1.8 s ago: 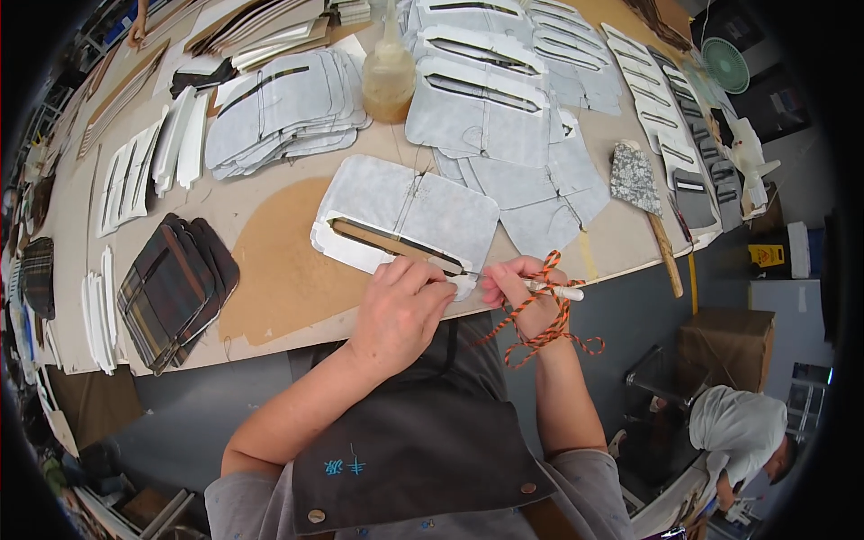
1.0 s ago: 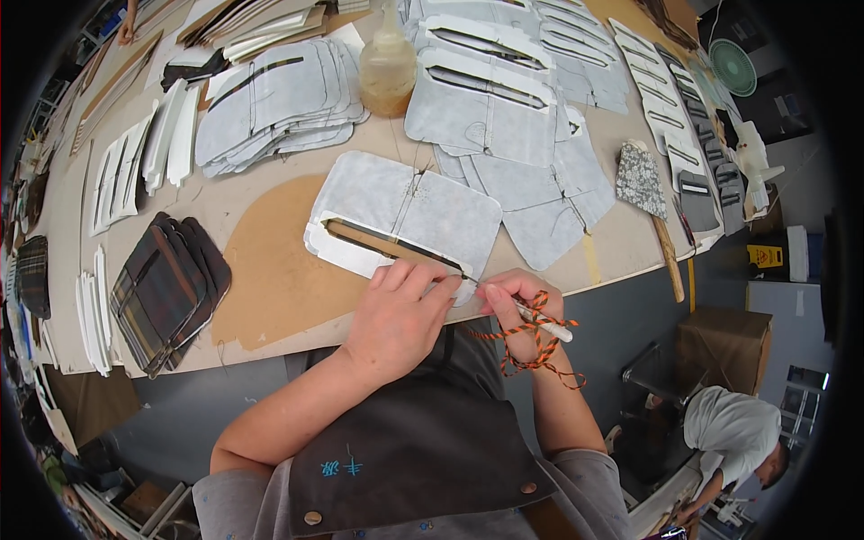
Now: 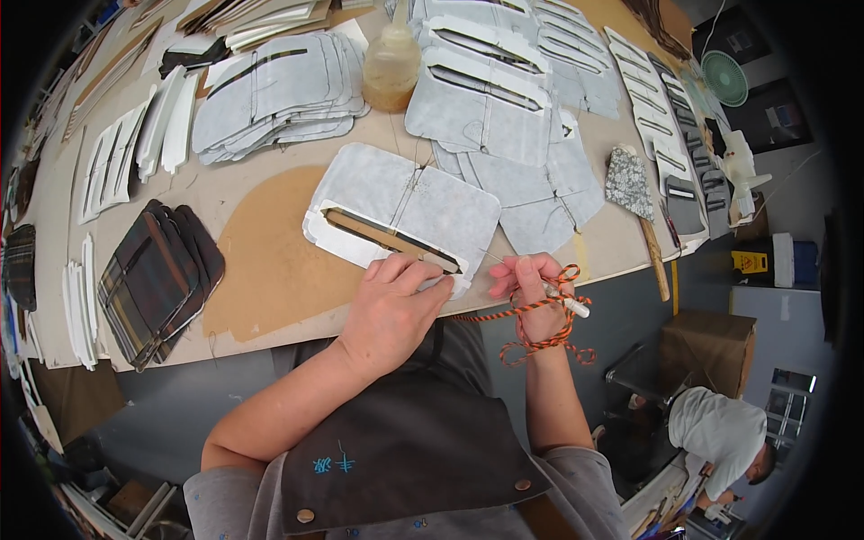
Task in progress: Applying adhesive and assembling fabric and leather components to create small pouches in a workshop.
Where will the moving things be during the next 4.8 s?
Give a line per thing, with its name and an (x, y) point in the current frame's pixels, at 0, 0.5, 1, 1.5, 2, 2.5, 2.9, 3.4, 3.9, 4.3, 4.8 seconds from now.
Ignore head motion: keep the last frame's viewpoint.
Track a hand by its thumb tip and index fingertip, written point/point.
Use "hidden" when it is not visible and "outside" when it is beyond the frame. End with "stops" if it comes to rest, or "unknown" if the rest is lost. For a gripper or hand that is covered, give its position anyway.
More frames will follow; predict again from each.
white-handled awl with orange cord: (551, 292) (531, 301) (547, 296) (499, 344) (558, 291) (527, 284) (540, 288) (545, 287) (580, 292) (620, 297) (562, 270)
slotted plaid panel with white backing: (402, 216) (402, 217) (402, 213) (418, 238) (423, 269) (403, 267) (416, 266) (421, 266) (458, 252) (522, 177) (472, 215)
left hand: (441, 299)/(449, 284) (445, 295)/(447, 284) (442, 300)/(447, 285) (412, 327)/(418, 277) (316, 242)/(313, 248) (311, 239)/(314, 244) (324, 241)/(326, 248) (339, 249)/(334, 250) (394, 208)/(408, 207) (483, 179)/(506, 145) (423, 294)/(448, 288)
right hand: (514, 263)/(501, 269) (496, 269)/(479, 283) (507, 268)/(489, 281) (470, 310)/(476, 310) (522, 244)/(517, 246) (500, 240)/(497, 242) (512, 243)/(510, 247) (515, 245)/(519, 244) (541, 262)/(552, 259) (624, 255)/(611, 230) (519, 267)/(509, 258)

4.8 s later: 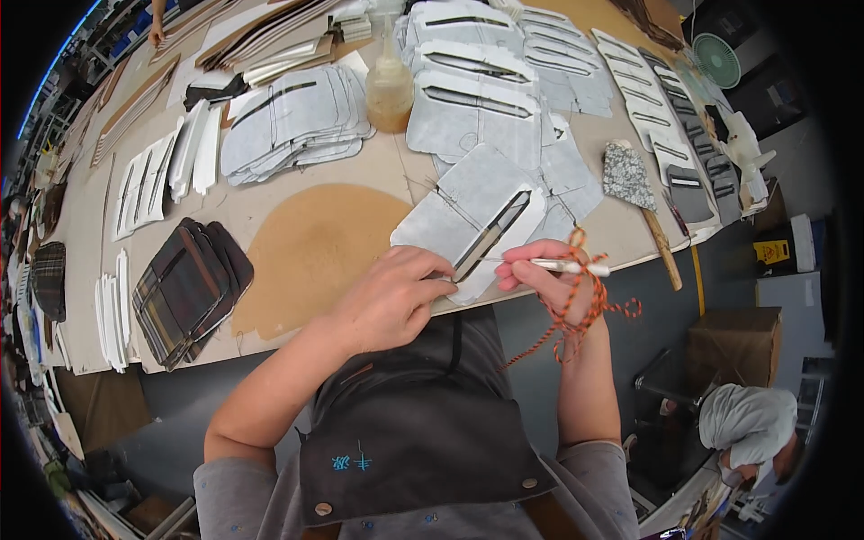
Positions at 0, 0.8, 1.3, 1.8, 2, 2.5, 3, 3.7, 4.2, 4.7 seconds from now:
white-handled awl with orange cord: (558, 266) (498, 248) (513, 329) (525, 303) (524, 316) (536, 306) (521, 330) (611, 275) (606, 280) (573, 229)
slotted plaid panel with white backing: (470, 223) (463, 224) (465, 225) (467, 224) (468, 222) (468, 228) (469, 229) (474, 243) (474, 228) (458, 235)
left hand: (430, 299)/(452, 291) (442, 305)/(446, 298) (442, 305)/(447, 298) (447, 307)/(449, 298) (448, 306)/(450, 297) (439, 316)/(454, 301) (446, 314)/(451, 304) (428, 284)/(425, 275) (450, 299)/(446, 286) (401, 257)/(409, 266)
right hand: (516, 266)/(507, 259) (461, 264)/(470, 273) (475, 313)/(475, 309) (479, 299)/(477, 295) (480, 308)/(481, 304) (491, 306)/(489, 301) (480, 320)/(479, 314) (595, 253)/(574, 245) (630, 253)/(560, 244) (544, 214)/(558, 187)

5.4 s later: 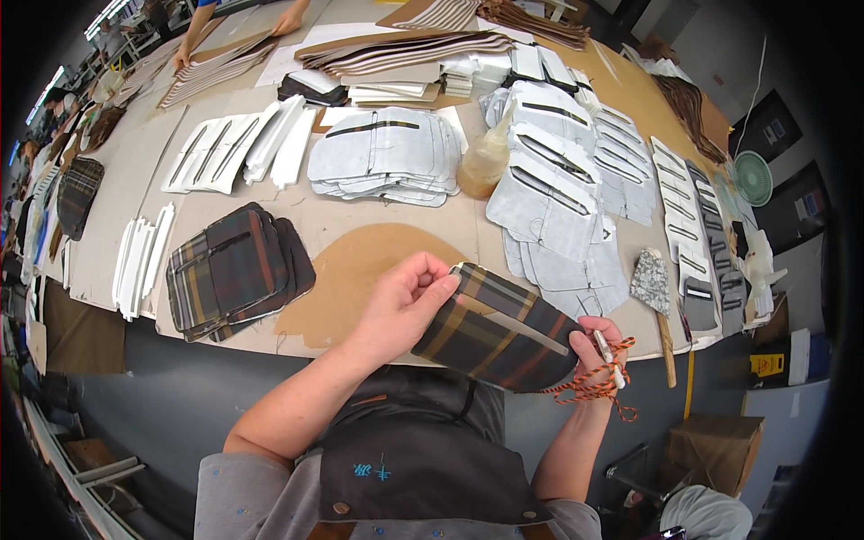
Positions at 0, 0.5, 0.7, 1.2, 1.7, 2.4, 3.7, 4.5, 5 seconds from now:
white-handled awl with orange cord: (607, 358) (576, 353) (574, 358) (574, 355) (575, 357) (559, 374) (560, 367) (535, 375) (584, 362)
slotted plaid panel with white backing: (497, 328) (473, 323) (473, 327) (467, 328) (466, 329) (516, 265) (500, 283) (528, 297) (421, 312)
left hand: (452, 279)/(451, 283) (435, 264)/(437, 270) (445, 274)/(444, 274) (429, 265)/(434, 263) (422, 261)/(428, 263) (444, 212)/(467, 200) (494, 357)/(498, 351) (499, 373)/(503, 363) (386, 298)/(382, 277)
right hand: (573, 334)/(584, 319) (545, 330)/(553, 317) (547, 332)/(555, 321) (543, 330)/(550, 317) (544, 332)/(550, 316) (543, 348)/(544, 336) (520, 349)/(523, 355) (501, 381)/(524, 361) (564, 329)/(558, 309)

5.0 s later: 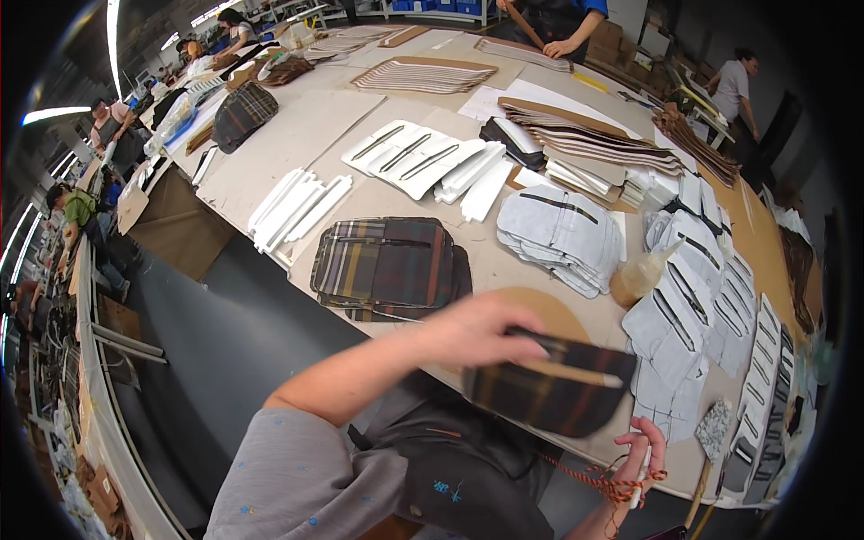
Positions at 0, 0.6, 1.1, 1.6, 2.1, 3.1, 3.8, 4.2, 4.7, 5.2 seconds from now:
white-handled awl with orange cord: (640, 472) (653, 475) (645, 475) (662, 491) (646, 467) (610, 490) (607, 496) (601, 492) (590, 496) (594, 498)
slotted plaid panel with white backing: (548, 379) (398, 266) stops
slotted plaid panel with white backing: (667, 385) (667, 385) (665, 391) (666, 429) (615, 400) (612, 386) stops
left hand: (537, 357)/(538, 338) (567, 346)/(576, 341) (631, 401)/(633, 397) (610, 396)/(623, 396) (559, 364)/(578, 366) (576, 444)/(590, 439) (573, 450)/(587, 445) (578, 449)/(588, 442) (578, 449)/(586, 443) (574, 447)/(593, 440)
right hand: (640, 439)/(640, 422) (666, 443)/(660, 440) (650, 441)/(655, 442) (674, 469)/(672, 469) (624, 441)/(627, 442) (595, 456)/(603, 461) (595, 459)/(604, 467) (591, 454)/(599, 462) stops

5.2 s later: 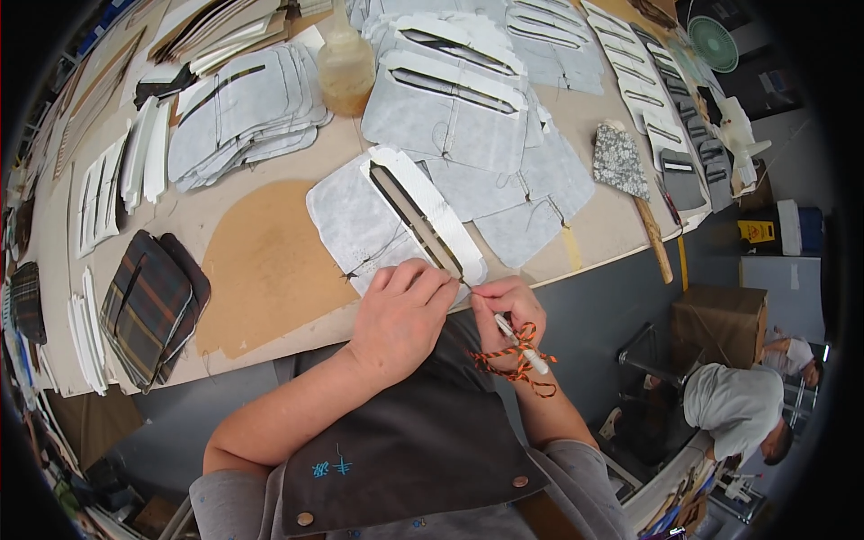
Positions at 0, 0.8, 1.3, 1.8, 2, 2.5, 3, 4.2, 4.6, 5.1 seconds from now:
white-handled awl with orange cord: (518, 342) (515, 327) (595, 311) (540, 322) (502, 320) (526, 289) (516, 325) (546, 301) (558, 341) (570, 303)
slotted plaid panel with white backing: (396, 225) (394, 225) (483, 289) (454, 197) (421, 216) (419, 213) (419, 212) (421, 217) (467, 289) (436, 278)
left hand: (444, 305)/(456, 284) (446, 319)/(450, 294) (410, 310)/(377, 304) (305, 171)/(280, 116) (417, 291)/(419, 281) (421, 296)/(434, 285) (436, 298)/(440, 288) (436, 314)/(448, 297) (479, 311)/(492, 261) (355, 276)/(354, 274)
right hand: (474, 297)/(487, 302) (471, 288)/(485, 294) (590, 259)/(566, 226) (517, 263)/(525, 262) (475, 290)/(466, 280) (480, 268)/(484, 278) (467, 300)/(477, 304) (498, 275)/(500, 278) (501, 296)/(512, 288) (544, 244)/(540, 246)

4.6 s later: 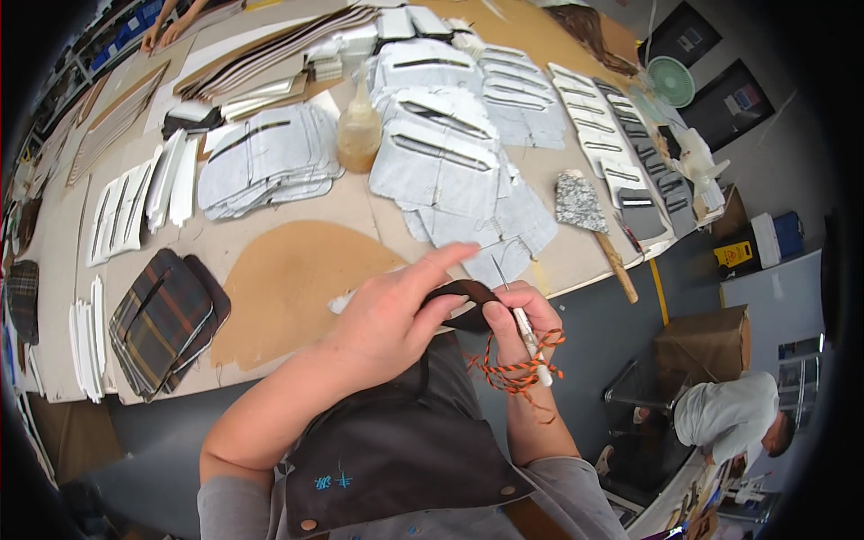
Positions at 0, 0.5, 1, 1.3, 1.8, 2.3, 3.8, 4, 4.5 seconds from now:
white-handled awl with orange cord: (529, 340) (538, 315) (515, 305) (520, 300) (517, 300) (526, 302) (476, 364) (483, 358) (458, 382)
slotted plaid panel with white backing: (452, 301) (427, 299) (407, 293) (416, 291) (415, 295) (413, 282) (448, 269) stops
left hand: (462, 315)/(470, 275) (361, 297)/(359, 297) (338, 265)/(347, 270) (337, 259)/(350, 268) (356, 294)/(353, 270) (342, 260)/(347, 251) (412, 335)/(416, 325) stops
right hand: (479, 307)/(488, 301) (512, 269)/(509, 272) (483, 269)/(488, 275) (494, 264)/(495, 272) (488, 264)/(491, 273) (493, 266)/(494, 272) (437, 337)/(443, 339) (441, 340)/(445, 341) (428, 349)/(439, 349)

